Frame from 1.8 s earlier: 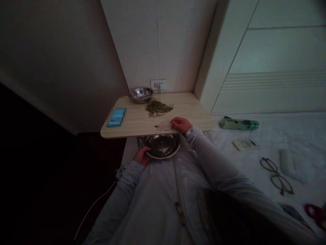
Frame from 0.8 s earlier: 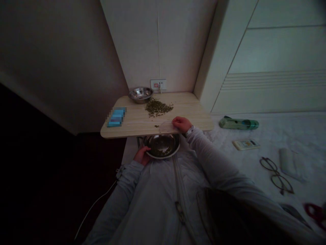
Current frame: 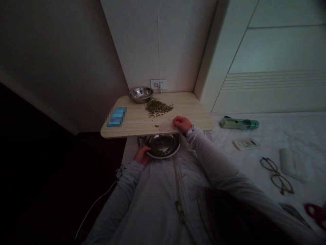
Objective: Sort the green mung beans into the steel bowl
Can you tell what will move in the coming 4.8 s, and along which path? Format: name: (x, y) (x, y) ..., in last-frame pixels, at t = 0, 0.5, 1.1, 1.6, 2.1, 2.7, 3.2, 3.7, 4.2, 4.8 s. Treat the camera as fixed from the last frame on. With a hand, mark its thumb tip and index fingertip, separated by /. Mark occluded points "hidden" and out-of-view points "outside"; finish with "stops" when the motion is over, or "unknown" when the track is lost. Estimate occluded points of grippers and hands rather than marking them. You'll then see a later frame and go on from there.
clear plastic scraper: (167, 126) (165, 124) (165, 123) (166, 123) (168, 122) (172, 118) (170, 120) (168, 120) stops
right hand: (173, 123)/(172, 124) (171, 124)/(172, 124) (171, 123)/(172, 124) (172, 123)/(174, 124) (173, 122)/(175, 122) (178, 117)/(179, 118) (176, 118)/(177, 119) (174, 120)/(175, 121) stops

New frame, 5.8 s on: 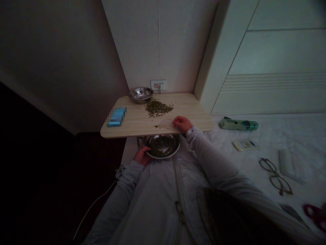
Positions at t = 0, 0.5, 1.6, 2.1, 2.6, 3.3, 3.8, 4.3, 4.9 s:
clear plastic scraper: (166, 123) (167, 123) (166, 124) (168, 122) (171, 117) (171, 117) (163, 122) stops
right hand: (173, 123)/(174, 124) (173, 123)/(174, 123) (172, 124)/(173, 125) (174, 121)/(175, 122) (177, 117)/(178, 118) (178, 113)/(178, 114) (169, 119)/(169, 120) stops

